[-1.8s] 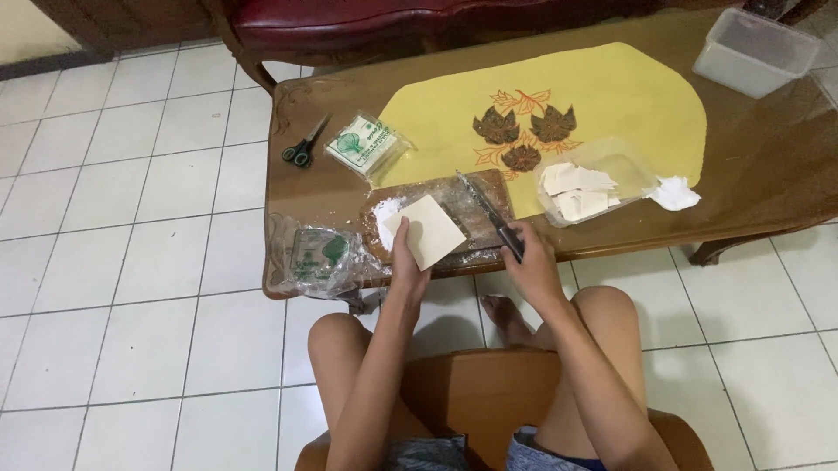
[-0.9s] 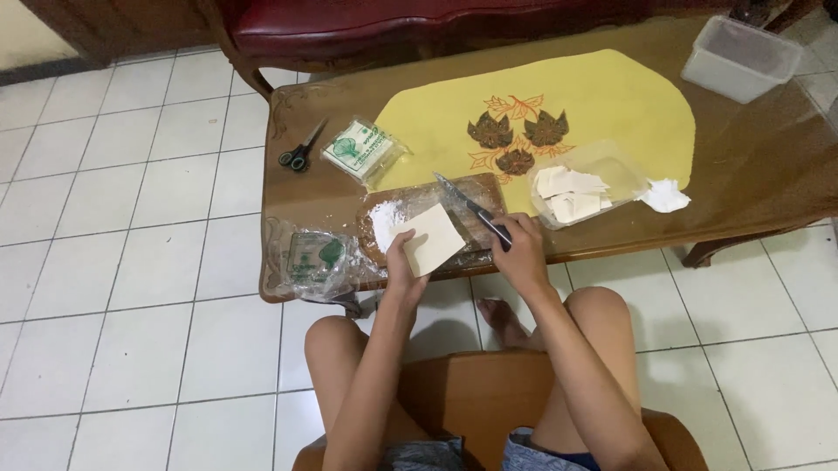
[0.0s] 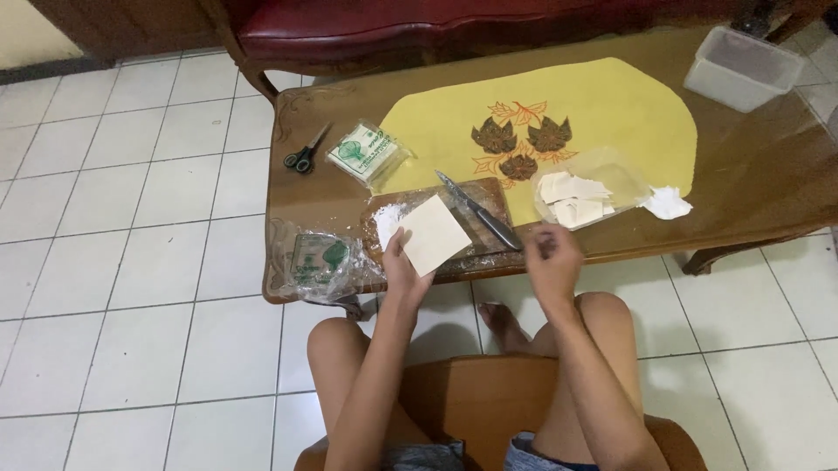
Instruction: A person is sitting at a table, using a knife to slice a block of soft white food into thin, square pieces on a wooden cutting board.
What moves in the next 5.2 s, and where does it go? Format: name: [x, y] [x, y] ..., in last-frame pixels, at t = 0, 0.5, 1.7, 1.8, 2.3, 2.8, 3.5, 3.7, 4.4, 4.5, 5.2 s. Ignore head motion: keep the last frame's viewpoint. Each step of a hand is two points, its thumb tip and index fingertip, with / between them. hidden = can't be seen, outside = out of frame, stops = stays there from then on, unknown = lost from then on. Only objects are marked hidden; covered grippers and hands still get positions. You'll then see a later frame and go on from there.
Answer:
clear plastic container of white slices: [592, 188] [592, 190] [572, 205] stops
right hand: [529, 237]/[533, 232] [578, 210]/[607, 217] [557, 235]/[602, 221] [556, 234]/[600, 221] [553, 231]/[597, 226] [553, 239]/[596, 222] [556, 238]/[597, 222] [560, 233]/[600, 222] [557, 232]/[600, 220] [558, 233]/[600, 222] [556, 239]/[595, 222]

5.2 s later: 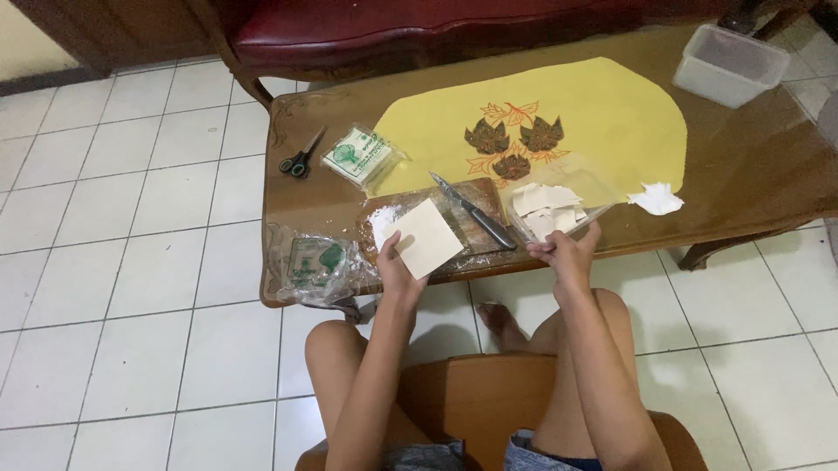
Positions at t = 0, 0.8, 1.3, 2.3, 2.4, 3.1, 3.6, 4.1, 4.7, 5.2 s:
black-handled knife: [471, 211] [471, 211] [471, 211] [471, 211] [471, 211] [470, 209] [475, 209] [479, 220] [495, 221] [452, 252]
left hand: [400, 232]/[412, 227] [400, 233]/[410, 227] [400, 232]/[412, 228] [399, 232]/[411, 228] [400, 232]/[411, 226] [398, 231]/[416, 224] [397, 224]/[423, 212] [397, 233]/[423, 221] [400, 215]/[424, 207] [403, 216]/[424, 207]
right hand: [549, 236]/[588, 219] [551, 236]/[585, 219] [566, 229]/[603, 220] [569, 228]/[611, 210] [567, 221]/[605, 212] [491, 244]/[484, 226] [498, 255]/[491, 222] [499, 260]/[496, 225] [499, 251]/[505, 241] [471, 271]/[466, 262]

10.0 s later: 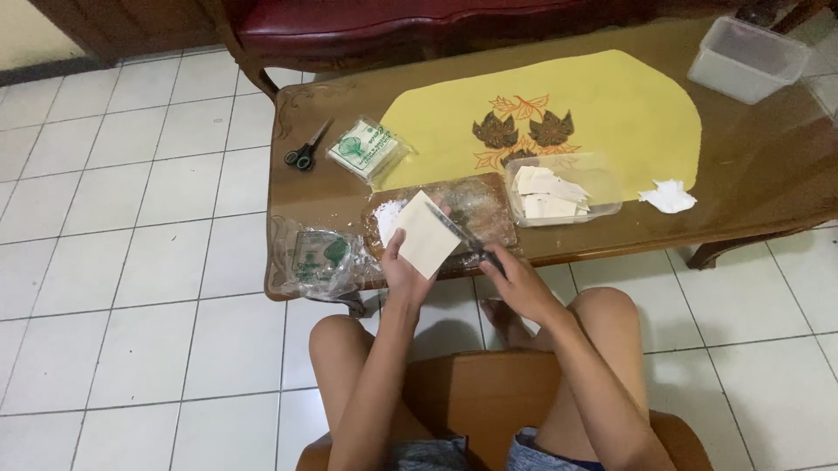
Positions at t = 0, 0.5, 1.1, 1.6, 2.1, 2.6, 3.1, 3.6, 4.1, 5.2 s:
black-handled knife: [469, 241] [465, 247] [481, 239] [466, 247] [469, 242] [479, 239] [467, 244] [462, 249] [483, 237] [491, 240]
right hand: [485, 259]/[478, 253] [482, 263]/[476, 259] [490, 257]/[485, 246] [481, 262]/[475, 256] [484, 260]/[477, 250] [492, 251]/[484, 246] [482, 262]/[475, 254] [479, 267]/[472, 256] [497, 256]/[488, 252] [504, 251]/[492, 251]

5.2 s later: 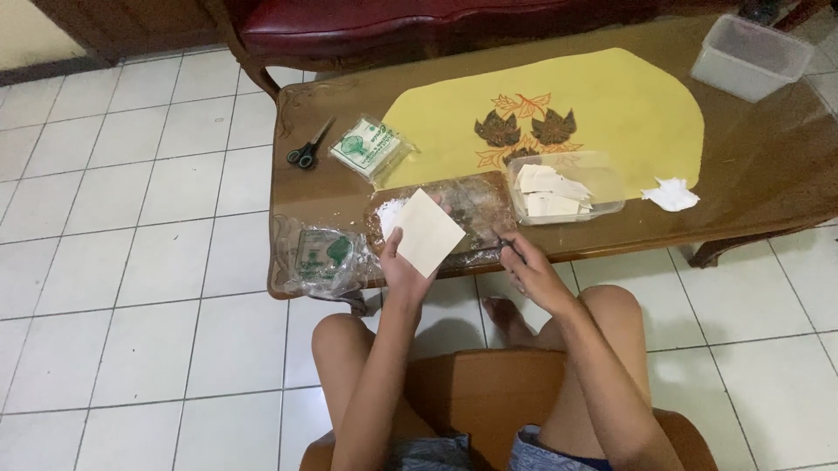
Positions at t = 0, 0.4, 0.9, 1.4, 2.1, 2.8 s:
black-handled knife: [494, 238] [478, 237] [477, 236] [479, 235] [474, 237] [469, 244]
left hand: [401, 213]/[425, 203] [414, 227]/[428, 225] [416, 226]/[429, 224] [416, 226]/[429, 223] [415, 217]/[431, 215] [402, 225]/[418, 221]
right hand: [507, 250]/[495, 249] [503, 253]/[483, 259] stops

